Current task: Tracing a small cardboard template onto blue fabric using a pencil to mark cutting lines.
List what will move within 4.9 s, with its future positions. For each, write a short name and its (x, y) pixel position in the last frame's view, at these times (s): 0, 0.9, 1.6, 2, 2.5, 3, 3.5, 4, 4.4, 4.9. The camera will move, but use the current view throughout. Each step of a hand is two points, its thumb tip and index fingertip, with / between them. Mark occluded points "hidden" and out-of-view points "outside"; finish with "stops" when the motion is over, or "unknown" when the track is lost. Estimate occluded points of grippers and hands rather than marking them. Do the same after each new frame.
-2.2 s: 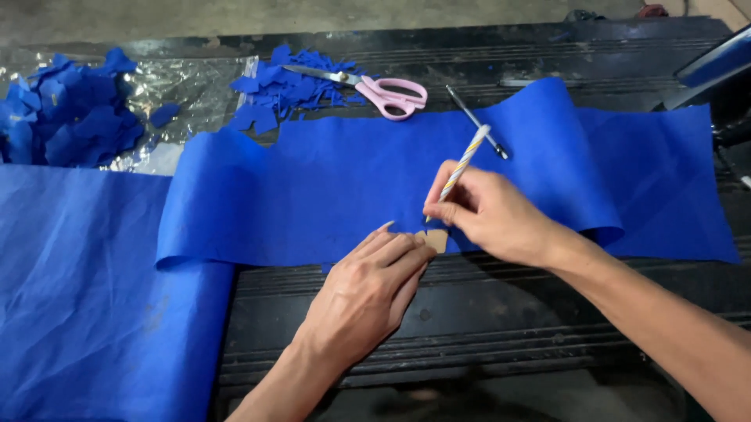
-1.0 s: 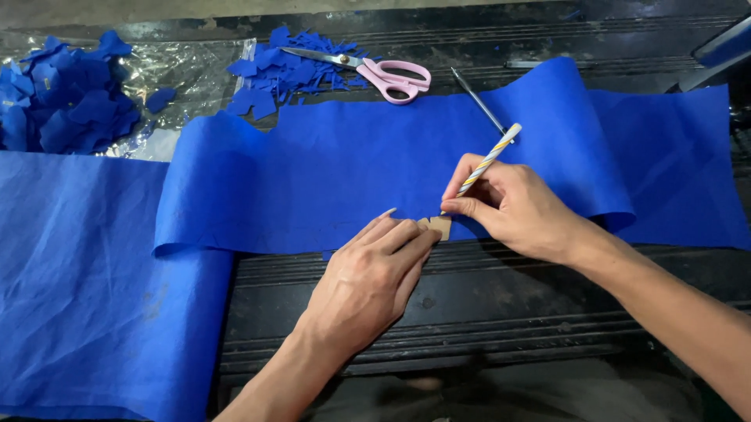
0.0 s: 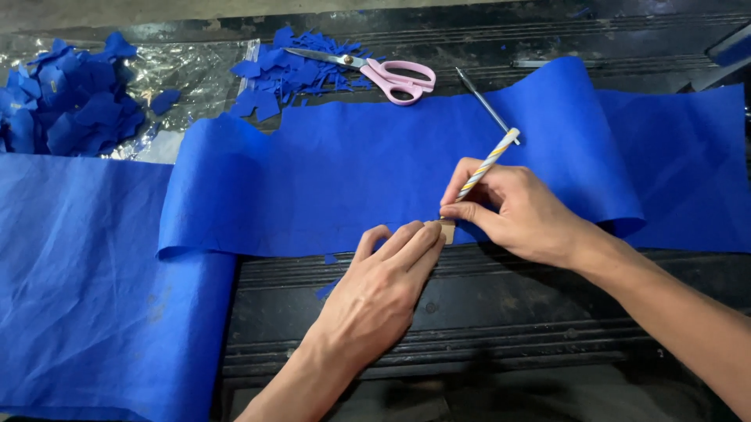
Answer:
striped yellow and white pencil: (481, 172) (495, 172) (483, 171) (491, 168) (482, 171) (471, 172) (499, 218) (499, 222) (498, 232) (499, 230)
left hand: (399, 275)/(443, 234) (436, 253)/(449, 233) (445, 257)/(453, 227) (443, 257)/(450, 232) (444, 256)/(453, 233) (443, 255)/(451, 237) (444, 263)/(450, 235) (442, 274)/(446, 234) stops
right hand: (441, 208)/(448, 212) (456, 209)/(463, 212) (447, 208)/(455, 212) (454, 209)/(460, 210) (445, 210)/(452, 213) (437, 211)/(446, 214) (446, 227)/(444, 224) (446, 227)/(446, 223) (451, 228)/(449, 220) (449, 229)/(451, 216)

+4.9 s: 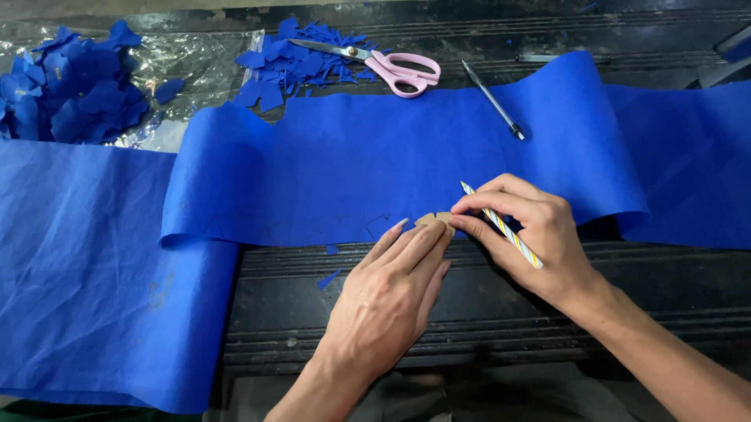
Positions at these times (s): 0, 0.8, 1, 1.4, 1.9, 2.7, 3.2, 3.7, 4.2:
striped yellow and white pencil: (501, 224) (502, 223) (502, 222) (508, 169) (463, 166) (457, 171) (450, 175) (452, 177) (462, 168)
left hand: (445, 264)/(453, 226) (442, 264)/(454, 228) (442, 262)/(454, 229) (442, 264)/(451, 229) (433, 266)/(447, 233) stops
right hand: (451, 222)/(453, 209) (452, 221)/(453, 211) (452, 220)/(453, 211) (460, 174)/(443, 160) (429, 205)/(425, 200) (429, 216)/(428, 211) (430, 217)/(421, 214) (426, 216)/(421, 212) (442, 213)/(434, 208)

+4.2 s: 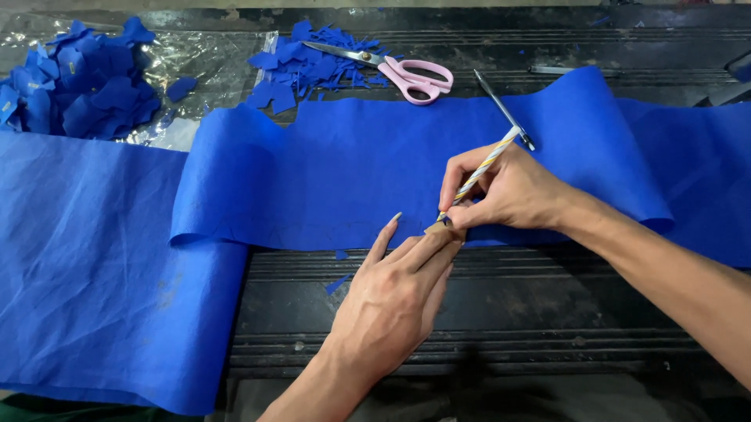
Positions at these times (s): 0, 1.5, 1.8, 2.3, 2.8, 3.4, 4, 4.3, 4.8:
striped yellow and white pencil: (479, 173) (475, 178) (469, 181) (468, 180) (468, 183) (529, 150) (517, 230) stops
small cardboard template: (445, 230) (445, 230) (445, 230) (445, 230) (445, 230) (455, 233) (465, 232) stops
left hand: (445, 267)/(465, 239) (444, 266)/(466, 234) (446, 267)/(464, 240) (446, 267)/(465, 240) (447, 270)/(465, 240) (451, 268)/(468, 241) (445, 257)/(468, 250) (441, 263)/(465, 246) (448, 244)/(464, 244)
right hand: (457, 217)/(449, 212) (446, 221)/(442, 215) (447, 220)/(437, 218) (441, 220)/(437, 217) (441, 223)/(436, 220) (473, 183)/(474, 178) (468, 234)/(467, 215) stops

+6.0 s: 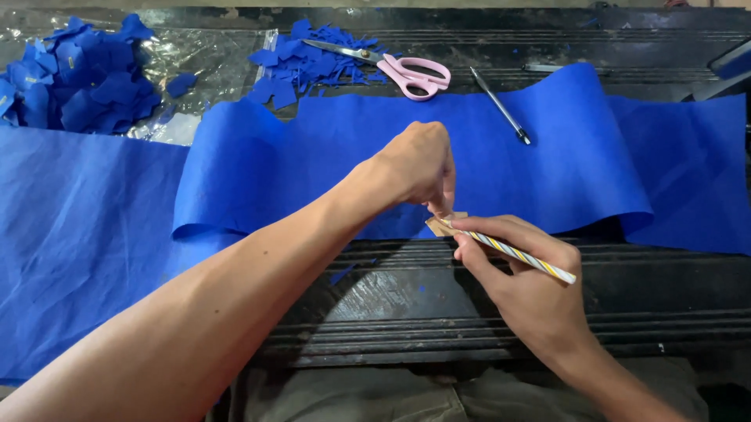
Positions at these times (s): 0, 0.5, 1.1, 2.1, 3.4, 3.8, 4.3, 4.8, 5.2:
striped yellow and white pencil: (507, 250) (490, 252) (467, 264) (471, 272) (478, 275) (475, 280) (474, 274) (471, 271) (474, 282)
left hand: (436, 211)/(446, 205) (438, 223)/(439, 199) (447, 231)/(442, 158) (443, 227)/(443, 158) (455, 226)/(454, 215) (446, 221)/(443, 210) stops
right hand: (459, 241)/(450, 227) (443, 228)/(441, 228) (433, 239)/(431, 233) (433, 243)/(435, 241) (436, 237)/(439, 245) (438, 247)/(437, 246) (431, 245)/(436, 245) (434, 240)/(437, 243) (439, 245)/(441, 254)

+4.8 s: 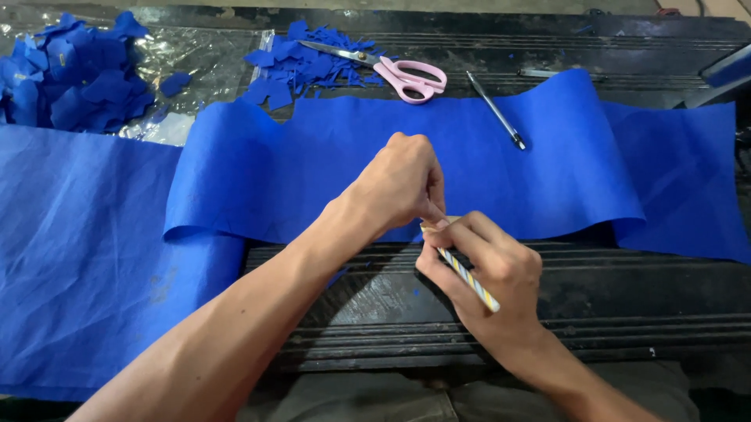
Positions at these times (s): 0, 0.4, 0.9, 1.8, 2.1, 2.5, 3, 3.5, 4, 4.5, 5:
striped yellow and white pencil: (465, 274) (468, 285) (480, 284) (539, 201) (495, 191) (484, 194) stops
small cardboard template: (440, 226) (440, 226) (440, 226) (420, 197) (417, 195) (416, 197) (419, 198) (409, 217) stops
left hand: (438, 221)/(436, 212) (440, 223)/(435, 212) (439, 222)/(436, 213) (411, 195)/(403, 182) (408, 208)/(405, 193) (410, 221)/(402, 187) (406, 221)/(410, 198) (413, 228)/(404, 213) stops
right hand: (428, 243)/(431, 246) (433, 249)/(435, 257) (438, 252)/(443, 258) (482, 195)/(481, 192) (445, 217)/(446, 208) (440, 220)/(442, 218) (434, 223)/(438, 221) (433, 225)/(441, 221) (441, 226)/(447, 220) (437, 228)/(449, 227) (447, 237)/(456, 227)

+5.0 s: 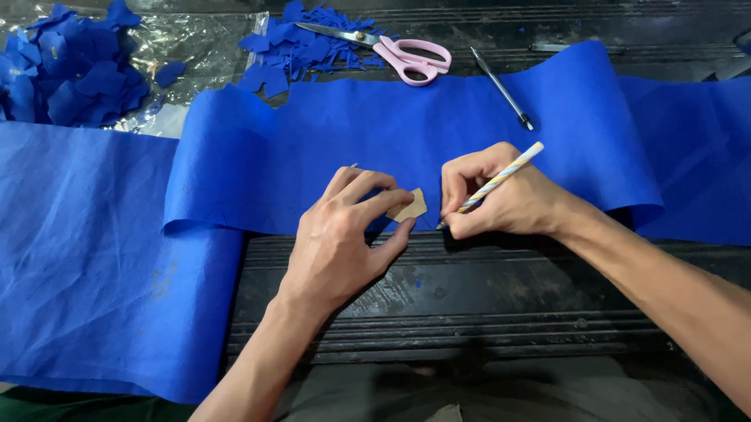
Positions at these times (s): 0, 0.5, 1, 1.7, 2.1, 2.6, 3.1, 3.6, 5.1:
striped yellow and white pencil: (492, 184) (491, 180) (487, 181) (494, 175) (486, 178) (485, 175) (485, 180) (584, 150) (544, 194)
small cardboard template: (408, 205) (408, 205) (409, 205) (405, 200) (395, 193) (396, 193) (396, 194) (389, 192) (417, 180)
left hand: (410, 218)/(411, 200) (407, 217)/(410, 198) (409, 216)/(411, 197) (406, 214)/(409, 193) (401, 203)/(395, 189) (403, 203)/(397, 189) (404, 201)/(398, 191) (396, 203)/(390, 188) (417, 193)/(419, 161)
right hand: (453, 226)/(462, 216) (448, 216)/(453, 210) (442, 216)/(447, 210) (452, 214)/(462, 208) (434, 203)/(439, 200) (434, 203)/(439, 198) (433, 206)/(440, 202) (531, 119)/(494, 135) (484, 185)/(484, 174)

